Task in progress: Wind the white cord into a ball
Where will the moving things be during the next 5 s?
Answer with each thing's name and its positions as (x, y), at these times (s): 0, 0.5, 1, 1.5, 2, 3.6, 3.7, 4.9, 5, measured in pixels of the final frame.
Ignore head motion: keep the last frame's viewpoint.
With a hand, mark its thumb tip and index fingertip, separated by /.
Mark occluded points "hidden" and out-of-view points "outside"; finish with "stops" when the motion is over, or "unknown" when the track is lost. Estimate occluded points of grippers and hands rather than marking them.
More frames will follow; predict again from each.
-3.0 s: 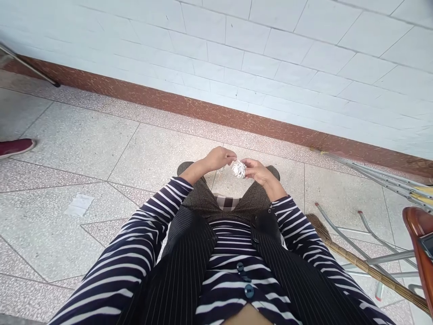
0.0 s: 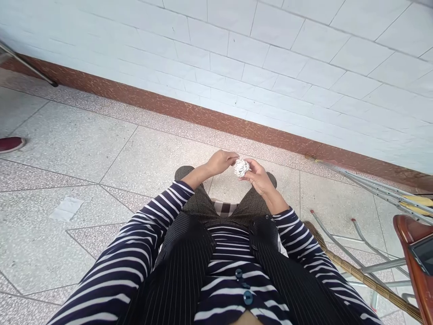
ball of white cord: (242, 167) (253, 160) (246, 167) (246, 162) (237, 176) (428, 146) (428, 149) (276, 135) (281, 131)
left hand: (236, 159)/(237, 164) (240, 174)/(235, 180) (235, 164)/(231, 171) (240, 177)/(234, 184) (236, 165)/(235, 170) unknown
right hand: (241, 174)/(242, 163) (249, 165)/(254, 157) (247, 171)/(247, 163) (245, 167)/(245, 156) (238, 181)/(238, 170) (424, 161)/(415, 125) outside (275, 138)/(277, 130) (280, 136)/(282, 126)

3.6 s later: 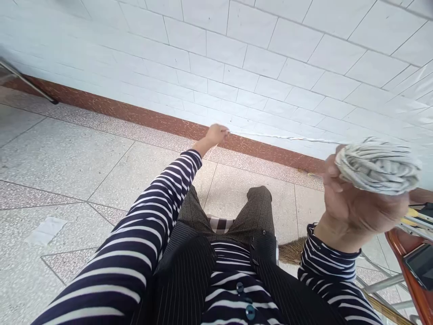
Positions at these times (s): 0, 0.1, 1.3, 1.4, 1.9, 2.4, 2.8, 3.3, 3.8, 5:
ball of white cord: (378, 166) (389, 165) (268, 152) (272, 149) (252, 158) (257, 157) (238, 180) (256, 165) (233, 192) (248, 176)
right hand: (376, 178)/(367, 150) (394, 179)/(385, 152) (266, 156)/(268, 148) (270, 154)/(272, 144) (251, 162)/(253, 153) (253, 164)/(258, 153) (238, 187)/(238, 175) (251, 171)/(257, 163) (235, 199)/(234, 187) (248, 180)/(248, 173)

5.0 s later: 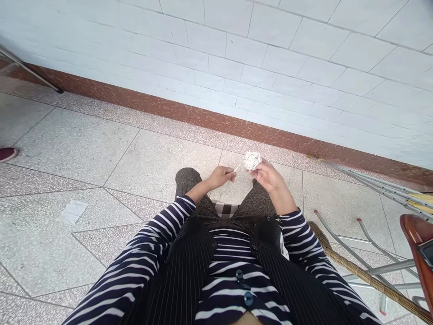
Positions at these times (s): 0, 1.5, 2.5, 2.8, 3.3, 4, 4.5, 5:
ball of white cord: (252, 161) (252, 168) (313, 135) (353, 123) (254, 151) (271, 140) (262, 147) (237, 177)
left hand: (237, 174)/(233, 182) (234, 170)/(233, 175) (222, 171)/(223, 172) (222, 167)/(223, 170) (254, 161)/(254, 162) (250, 159)/(251, 147) (244, 178)/(240, 185) (234, 167)/(232, 174)
right hand: (252, 165)/(252, 158) (254, 173)/(251, 160) (319, 139)/(318, 127) (356, 129)/(356, 115) (259, 145)/(255, 143) (274, 145)/(273, 132) (263, 154)/(265, 140) (238, 183)/(237, 171)

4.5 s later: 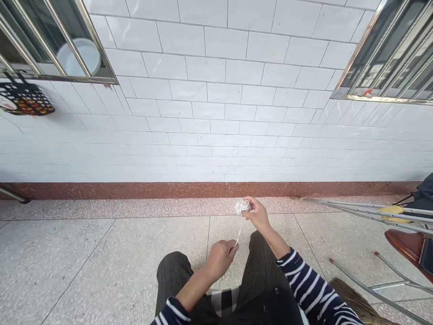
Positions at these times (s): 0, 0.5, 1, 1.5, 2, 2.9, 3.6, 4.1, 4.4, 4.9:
ball of white cord: (242, 208) (228, 246) (239, 233) (230, 233) (236, 225) (230, 235) (256, 206) (241, 213) (236, 215) (239, 228)
left hand: (235, 245)/(234, 256) (224, 235)/(223, 245) (231, 248)/(228, 257) (226, 223)/(230, 223) (221, 223)/(221, 229) (225, 228)/(228, 231) (221, 240)/(220, 249) (225, 233)/(227, 222) (237, 227)/(238, 233) (231, 242)/(228, 251)
right hand: (245, 215)/(243, 201) (229, 254)/(227, 239) (240, 237)/(240, 226) (233, 238)/(230, 225) (237, 228)/(234, 216) (231, 243)/(230, 226) (254, 213)/(250, 203) (241, 220)/(238, 202) (233, 223)/(234, 207) (239, 233)/(238, 219)

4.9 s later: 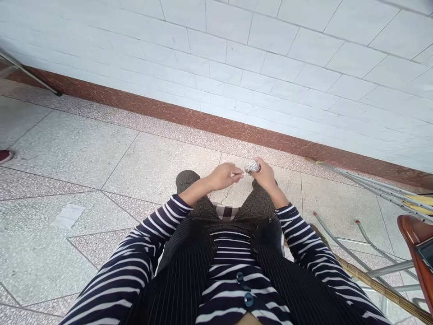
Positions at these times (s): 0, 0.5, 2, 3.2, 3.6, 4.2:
ball of white cord: (252, 167) (248, 165) (235, 168) hidden (235, 168) (243, 166)
left hand: (243, 176)/(237, 182) (243, 172)/(245, 171) (238, 172)/(239, 175) unknown

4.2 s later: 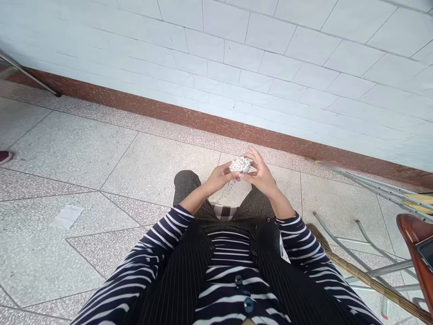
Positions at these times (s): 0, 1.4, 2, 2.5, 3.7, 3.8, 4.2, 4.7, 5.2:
ball of white cord: (240, 165) (290, 145) (255, 155) (260, 155) (242, 183) (244, 183) (247, 181) (246, 183) (249, 178)
left hand: (241, 173)/(243, 168) (213, 175)/(213, 181) (254, 167)/(255, 165) (239, 179)/(232, 187) (233, 169)/(233, 172) (232, 171)/(232, 173) (243, 177)/(247, 173) (236, 168)/(232, 177) (234, 165)/(236, 166)
right hand: (240, 176)/(248, 146) (287, 153)/(288, 146) (256, 160)/(256, 150) unknown

